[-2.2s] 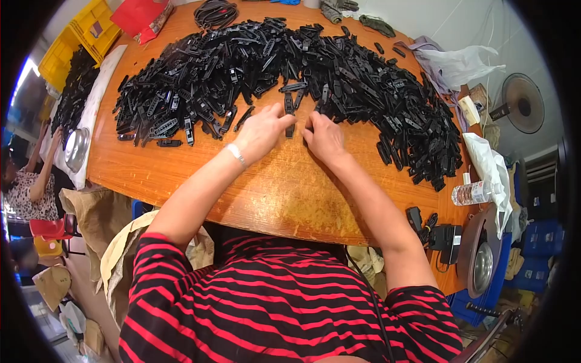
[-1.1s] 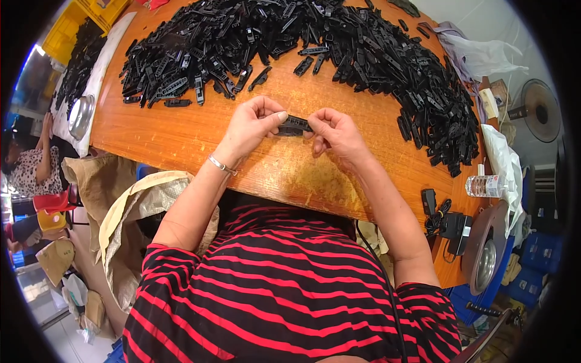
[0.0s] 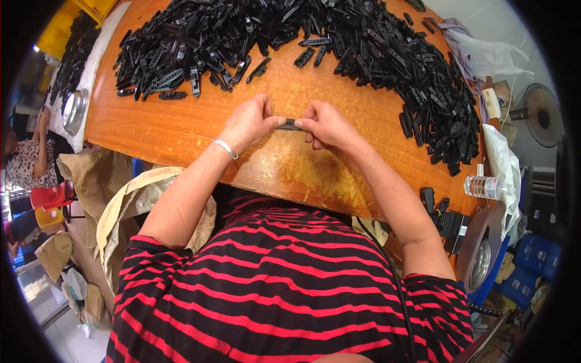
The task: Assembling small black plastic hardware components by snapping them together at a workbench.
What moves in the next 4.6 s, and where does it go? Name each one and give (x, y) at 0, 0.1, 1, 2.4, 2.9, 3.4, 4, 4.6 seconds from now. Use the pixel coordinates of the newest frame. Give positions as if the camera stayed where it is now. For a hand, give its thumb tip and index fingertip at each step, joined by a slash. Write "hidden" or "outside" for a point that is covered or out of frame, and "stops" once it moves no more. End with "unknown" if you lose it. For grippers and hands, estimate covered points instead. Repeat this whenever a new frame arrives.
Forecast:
black plastic clip lever: (290, 123) (291, 121) (155, 198) hidden hidden hidden hidden hidden
black plastic clip base: (290, 127) (290, 126) (155, 201) hidden hidden hidden hidden hidden
beige woven sack: (143, 222) (143, 222) (143, 222) (149, 223) (160, 229) (148, 220) (153, 227) (144, 227)
left hand: (278, 117)/(266, 114) (280, 119)/(266, 115) (152, 205)/(146, 197) (172, 180)/(165, 171) (200, 205)/(189, 193) (190, 184)/(186, 173) (184, 215)/(181, 201) (236, 82)/(225, 60)
right hand: (297, 119)/(308, 121) (298, 120)/(308, 120) (327, 55)/(323, 50) (296, 104)/(299, 98) (203, 187)/(202, 151) (202, 204)/(191, 177) (298, 128)/(297, 120) (297, 104)/(301, 91)

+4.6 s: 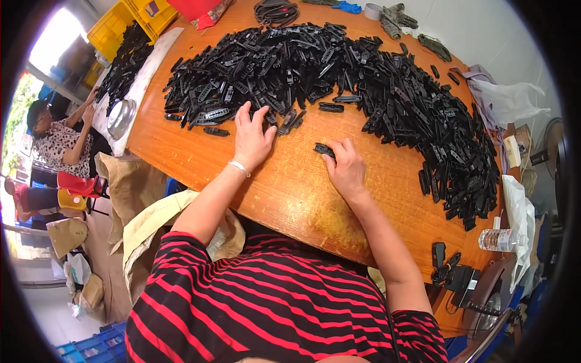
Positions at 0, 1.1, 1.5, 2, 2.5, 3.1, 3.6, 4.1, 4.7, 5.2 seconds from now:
black plastic clip base: (325, 151) (308, 185) (309, 187) (309, 187) (309, 183) (313, 194) (233, 256) hidden hidden hidden
black plastic clip lever: hidden (304, 164) (311, 181) (311, 182) (310, 178) (314, 189) (234, 251) hidden hidden hidden
black clip lever with metal spring: (263, 148) (263, 148) (263, 148) (263, 148) (263, 148) (263, 148) (263, 148) (263, 148) (262, 140) (289, 162)
left hand: (273, 128)/(265, 106) (293, 169)/(290, 164) (301, 178)/(298, 172) (301, 177)/(297, 176) (300, 173)/(294, 167) (306, 196)/(303, 186) (224, 254)/(227, 247) (198, 242)/(190, 228) (271, 161)/(272, 144) (285, 169)/(292, 157)
right hand: (326, 155)/(330, 144) (323, 162)/(327, 155) (322, 179)/(322, 180) (320, 181)/(326, 183) (320, 182)/(325, 183) (323, 194)/(323, 184) outside outside outside outside/(330, 359)

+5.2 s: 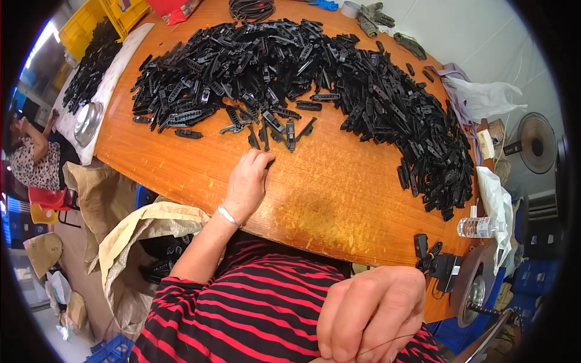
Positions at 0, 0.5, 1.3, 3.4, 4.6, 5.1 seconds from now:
black clip lever with metal spring: (270, 163) (277, 171) (276, 170) (292, 184) (291, 196) (291, 196)
black plastic clip base: hidden hidden (347, 153) (292, 189) (291, 199) (291, 199)
black plastic clip lever: hidden hidden hidden hidden (265, 147) (290, 165)
black plastic clip base: hidden hidden hidden (343, 154) (323, 166) (300, 173)
left hand: (264, 170)/(272, 158) (269, 177)/(277, 165) (269, 175)/(276, 161) (284, 176)/(275, 174) (258, 149)/(258, 141) (287, 168)/(283, 161)
right hand: outside (372, 135)/(377, 124) (348, 157)/(351, 147) (296, 182)/(311, 181) (330, 170)/(337, 169) (304, 163)/(309, 161)

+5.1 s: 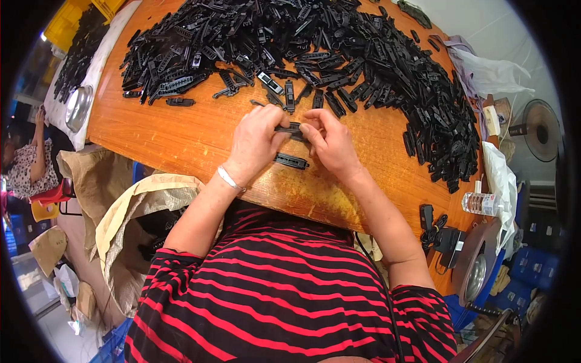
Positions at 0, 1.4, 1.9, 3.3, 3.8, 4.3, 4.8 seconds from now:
black plastic clip lever: (288, 128) (301, 127) (303, 130) (295, 151) stops
black plastic clip base: (299, 136) hidden (303, 137) (295, 155) stops
black plastic clip lever: hidden hidden hidden (269, 111) (265, 117) (293, 110) (297, 127)
black plastic clip base: (318, 100) (318, 100) (318, 100) (317, 105) (298, 129) (300, 132) (297, 133)
left hand: (284, 132)/(280, 124) (304, 126)/(298, 85) (293, 125)/(289, 123) (259, 114)/(262, 102) (271, 125)/(258, 113) (295, 104)/(284, 104) (291, 115)/(286, 115)
right hand: (303, 126)/(308, 124) (306, 114)/(306, 118) (312, 125)/(316, 130) (317, 105)/(323, 101) (304, 132)/(309, 124) (303, 115)/(304, 116) (305, 124)/(311, 129)

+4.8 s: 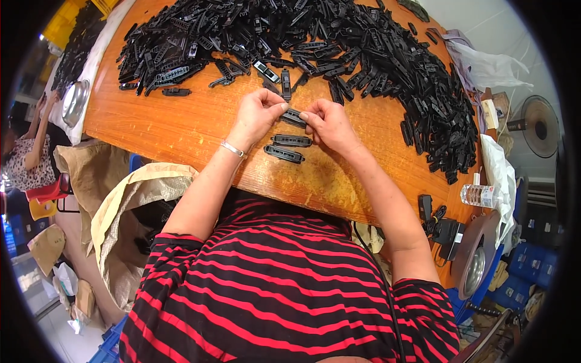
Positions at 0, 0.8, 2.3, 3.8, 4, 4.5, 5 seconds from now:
black clip lever with metal spring: (284, 153) (284, 153) (284, 153) (284, 154) (283, 155) (243, 191) (171, 223)
black plastic clip base: (284, 157) (284, 157) (284, 157) (284, 156) (284, 157) (243, 193) hidden
black plastic clip lever: (291, 140) (291, 140) (291, 140) (291, 138) (290, 141) (248, 172) (174, 214)
black plastic clip base: (291, 143) (291, 143) (291, 143) (291, 141) (289, 143) (248, 174) hidden
black plastic clip lever: (293, 115) (294, 124) (294, 129) (296, 127) (295, 129) (255, 156) (176, 207)
black plastic clip base: (293, 122) (294, 128) (294, 132) (295, 130) (294, 132) (254, 159) hidden
black plastic clip lever: hidden hidden (301, 105) (299, 116) (298, 119) (255, 141) (177, 201)
black plastic clip base: (336, 92) (336, 92) (336, 92) (298, 122) (296, 125) (251, 153) hidden
beige woven sack: (143, 221) (143, 221) (143, 221) (143, 221) (143, 221) (143, 221) (152, 231)
left hand: (288, 104)/(282, 104) (283, 113)/(275, 112) (293, 92)/(288, 87) (281, 161)/(284, 108) (283, 159)/(285, 111) (245, 190)/(242, 141) (174, 225)/(166, 204)
right hand: (301, 113)/(308, 118) (301, 122)/(314, 125) (311, 105)/(310, 108) (302, 148)/(306, 106) (299, 151)/(301, 111) (259, 172)/(258, 134) (211, 210)/(204, 190)

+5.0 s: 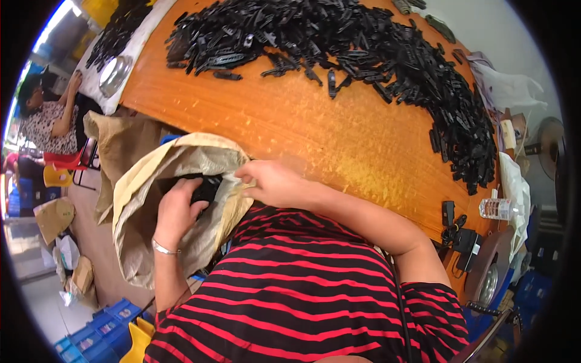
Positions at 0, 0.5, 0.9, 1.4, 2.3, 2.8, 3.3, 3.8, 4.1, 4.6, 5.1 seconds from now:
black plastic clip lever: hidden (311, 79) (304, 97) (303, 104) (327, 122) (330, 124) (329, 125) (328, 131) (323, 134) (329, 135) (289, 154)
black plastic clip base: hidden (380, 92) (376, 93) (324, 124) (331, 131) (331, 126) (330, 128) (328, 134) (324, 136) (329, 137) (291, 156)
beige woven sack: (179, 204) (174, 188) stops
left hand: (203, 203)/(199, 180) (302, 87)/(313, 71) (297, 98)/(299, 89) (302, 110)/(296, 99) (325, 120)/(319, 112) (325, 118)/(319, 117) (320, 121)/(310, 118) (321, 126)/(309, 119) (320, 139)/(315, 125) (321, 143)/(319, 129) (277, 162)/(280, 148)
right hand: (246, 192)/(241, 172) (378, 129)/(379, 125) (375, 101)/(379, 92) (328, 126)/(331, 120) (337, 136)/(332, 125) (338, 125)/(343, 128) (333, 125)/(345, 129) (334, 132)/(343, 138) (335, 142)/(345, 141) (335, 143)/(340, 133) (335, 153)/(339, 132)

